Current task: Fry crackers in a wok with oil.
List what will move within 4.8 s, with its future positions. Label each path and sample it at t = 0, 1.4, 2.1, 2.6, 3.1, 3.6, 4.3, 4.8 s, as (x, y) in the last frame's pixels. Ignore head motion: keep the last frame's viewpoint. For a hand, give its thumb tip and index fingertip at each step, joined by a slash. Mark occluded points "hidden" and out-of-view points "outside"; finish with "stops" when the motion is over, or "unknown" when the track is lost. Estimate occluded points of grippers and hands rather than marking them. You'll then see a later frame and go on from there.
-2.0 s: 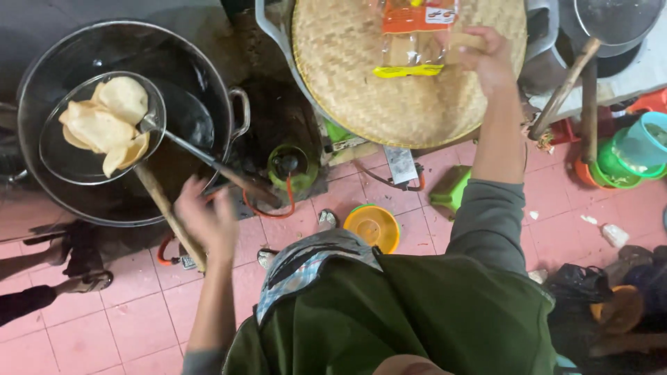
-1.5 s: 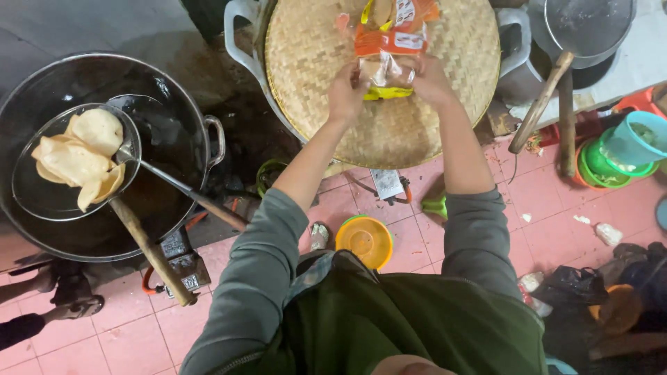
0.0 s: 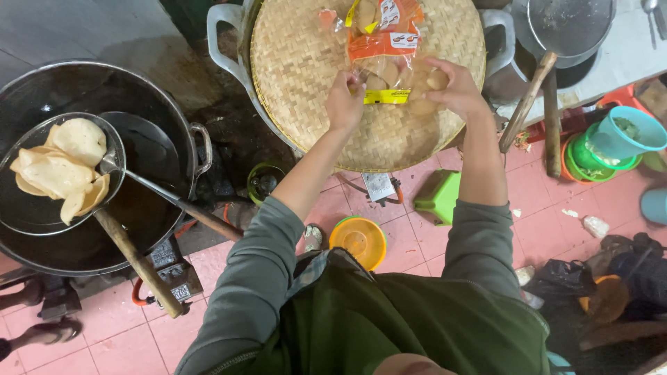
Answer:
wire strainer with wooden handle: (92, 205) (92, 205) (92, 205) (92, 205) (117, 184) (117, 162) (148, 148) (156, 173)
long metal spatula: (167, 195) (167, 195) (167, 195) (167, 195) (167, 195) (183, 181) (199, 223) (199, 223)
orange and yellow plastic cracker packet: (384, 52) (369, 46) stops
batch of large puffed crackers: (63, 168) (63, 168) (63, 168) (63, 168) (93, 154) (99, 144) (104, 133) (91, 184)
handful of pale crackers: (429, 83) (438, 90) (404, 90) (74, 256) (49, 283) (49, 283) (49, 283) hidden
left hand: (361, 88)/(356, 84) (348, 102)/(337, 89) (320, 125)/(308, 113) (181, 275)/(140, 283) (194, 258)/(185, 253) (179, 258)/(171, 250) (225, 246)/(232, 239) (232, 314)/(244, 306)
right hand: (430, 98)/(425, 63) (455, 95)/(455, 75) (439, 73)/(440, 43) (198, 151)/(181, 137) (197, 128)/(183, 108) (272, 182)/(259, 157) (210, 227)/(204, 214) (225, 230)/(229, 225)

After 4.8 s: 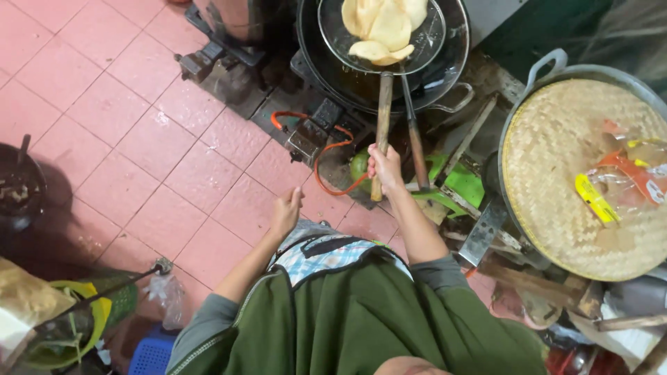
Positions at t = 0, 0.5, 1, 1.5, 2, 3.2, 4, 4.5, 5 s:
wire strainer with wooden handle: (387, 69) (388, 69) (411, 66) (183, 223) (99, 311) (230, 109) (362, 17) (370, 33) (378, 28)
long metal spatula: (411, 112) (411, 112) (411, 112) (411, 112) (411, 112) (411, 112) (446, 82) (463, 110) (454, 92)
batch of large puffed crackers: (384, 26) (380, 28) (362, 54) (47, 286) outside outside hidden hidden hidden
handful of pale crackers: (413, 43) (413, 43) (413, 43) (413, 43) (413, 43) (413, 43) (413, 43) (451, 30) (449, 41)
left hand: (297, 191)/(304, 198) (293, 200)/(299, 203) (224, 224)/(224, 220) outside outside (250, 222)/(266, 229) (340, 139)/(331, 127) (333, 132)/(328, 121) (329, 132)/(325, 117)
right hand: (371, 147)/(372, 148) (412, 151)/(416, 152) (398, 160)/(398, 158) (255, 286)/(250, 280) (176, 295)/(174, 289) (246, 212)/(240, 203) (453, 148)/(459, 121) (479, 186)/(483, 157) (453, 158)/(460, 135)

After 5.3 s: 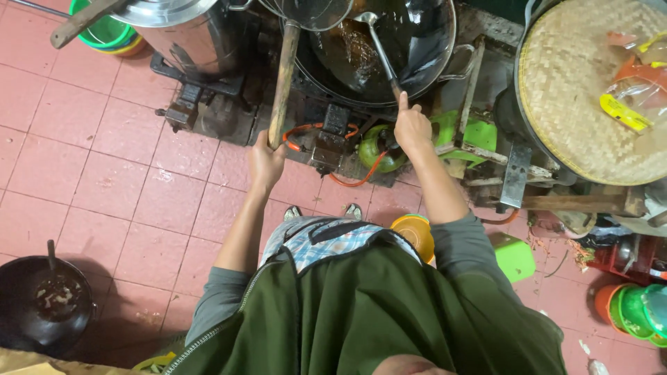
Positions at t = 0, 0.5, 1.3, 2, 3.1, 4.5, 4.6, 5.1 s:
wire strainer with wooden handle: (293, 26) (296, 27) (291, 29) (289, 24) (294, 27) (305, 17) stops
long metal spatula: (385, 59) (384, 85) (386, 83) (404, 61) (403, 69) (393, 78) (398, 70) (401, 65)
handful of pale crackers: (354, 42) (344, 45) (348, 58) (350, 35) (365, 39) (358, 42) (360, 34) (361, 35)
left hand: (285, 148)/(275, 135) (286, 147)/(276, 134) (284, 149)/(275, 137) (285, 145)/(275, 134) (285, 146)/(276, 135) (295, 138)/(284, 126) stops
right hand: (406, 120)/(407, 93) (422, 147)/(417, 119) (418, 141)/(416, 117) (412, 118)/(423, 102) (424, 120)/(427, 102) (420, 135)/(421, 115) (419, 132)/(422, 112) (417, 125)/(421, 104)

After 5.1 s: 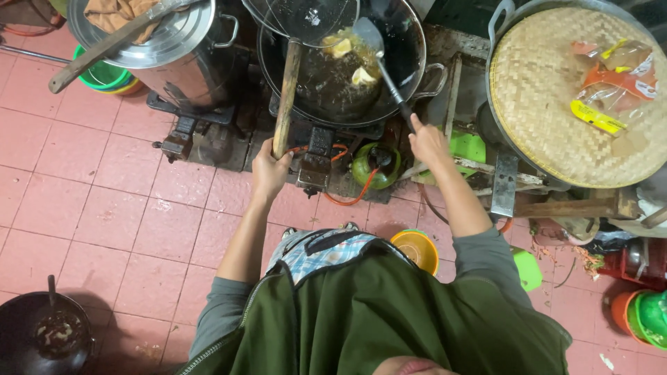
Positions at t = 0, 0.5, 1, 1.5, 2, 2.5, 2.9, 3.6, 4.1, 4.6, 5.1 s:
wire strainer with wooden handle: (295, 41) (296, 41) (291, 37) (289, 37) (289, 37) (289, 39) (289, 36) (292, 34) (290, 38) (293, 35) (285, 30)
long metal spatula: (389, 81) (393, 88) (357, 90) (374, 78) (348, 77) (406, 81) (361, 87) (375, 86) (369, 97) (374, 106) (410, 84)
handful of pale crackers: (349, 56) (340, 57) (343, 73) (346, 59) (340, 70) (340, 69) (327, 76) (337, 79) (331, 96) (354, 77) (337, 81)
left hand: (294, 155)/(281, 141) (291, 157)/(280, 142) (290, 156)/(277, 140) (288, 155)/(277, 140) (290, 154)/(278, 140) (291, 153)/(279, 139) (291, 152)/(279, 138) (293, 150)/(281, 135) (292, 151)/(279, 136) (293, 149)/(281, 135) (285, 146)/(272, 131)
right hand: (409, 135)/(411, 116) (424, 148)/(423, 125) (392, 144)/(390, 125) (406, 140)/(406, 117) (376, 133)/(376, 112) (428, 145)/(429, 123) (387, 147)/(388, 127) (406, 147)/(404, 126) (408, 161)/(406, 138) (414, 156)/(410, 138) (438, 144)/(440, 123)

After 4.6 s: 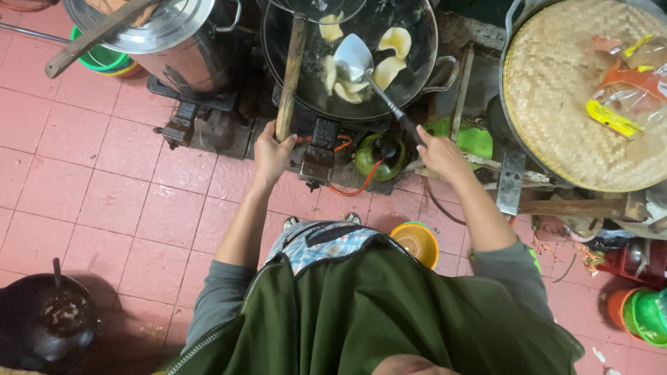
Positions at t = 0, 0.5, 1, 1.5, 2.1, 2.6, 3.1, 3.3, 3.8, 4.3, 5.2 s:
wire strainer with wooden handle: (301, 18) (293, 12) (293, 13) (296, 23) (303, 67) (357, 59) (356, 74) (364, 74) (354, 75) (350, 62) (340, 61)
long metal spatula: (382, 96) (421, 76) (359, 78) (384, 72) (425, 54) (444, 55) (456, 69) (437, 64) (431, 28) (434, 52) (415, 69)
handful of pale crackers: (363, 65) (345, 69) (356, 59) (359, 46) (357, 52) (385, 28) (382, 40) (381, 41) (379, 37) (367, 23) (345, 23)
left hand: (297, 139)/(286, 123) (289, 135)/(276, 119) (290, 137)/(277, 121) (278, 129)/(261, 97) (268, 138)/(272, 104) (341, 142)/(332, 111) (340, 156)/(333, 125) (353, 158)/(344, 127) (323, 160)/(321, 128) (331, 151)/(324, 118) (323, 158)/(316, 125)
right hand: (421, 150)/(418, 131) (447, 139)/(450, 117) (390, 130)/(392, 111) (410, 114)/(413, 99) (446, 101)/(450, 82) (465, 117)/(469, 92) (485, 135)/(486, 113) (470, 139)/(473, 114) (463, 83)/(456, 59) (479, 139)/(471, 113) (448, 149)/(445, 125)

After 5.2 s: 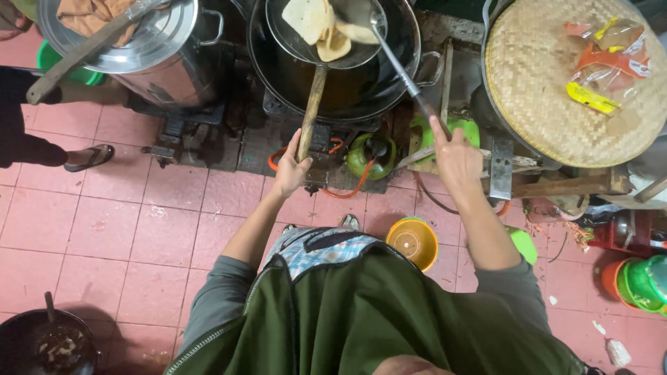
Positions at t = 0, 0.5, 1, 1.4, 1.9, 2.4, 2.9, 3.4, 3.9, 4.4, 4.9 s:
wire strainer with wooden handle: (322, 64) (314, 73) (310, 71) (303, 63) (307, 58) (310, 56) (310, 57) (308, 50) (310, 45) (308, 49) (310, 52)
long metal spatula: (396, 65) (398, 79) (395, 98) (416, 112) stops
handful of pale crackers: (323, 25) (325, 32) (326, 28) (311, 16) (315, 6) (317, 6) (319, 4) outside outside outside outside
handful of flat tan raw crackers: hidden hidden hidden (614, 149) (599, 121) (610, 116) (602, 111) (608, 126) (612, 115) (611, 110) (641, 103)
left hand: (316, 161)/(305, 129) (307, 171)/(300, 154) (307, 175)/(301, 162) (317, 174)/(309, 165) (324, 168)/(316, 157) stops
right hand: (438, 140)/(433, 116) (426, 148)/(422, 132) (391, 143)/(387, 127) (613, 153)/(644, 145) (572, 115)/(604, 103) (593, 117)/(618, 107) (595, 114)/(613, 102) (595, 141)/(611, 128) (609, 120)/(619, 107) (594, 117)/(619, 99) (640, 109)/(646, 93)

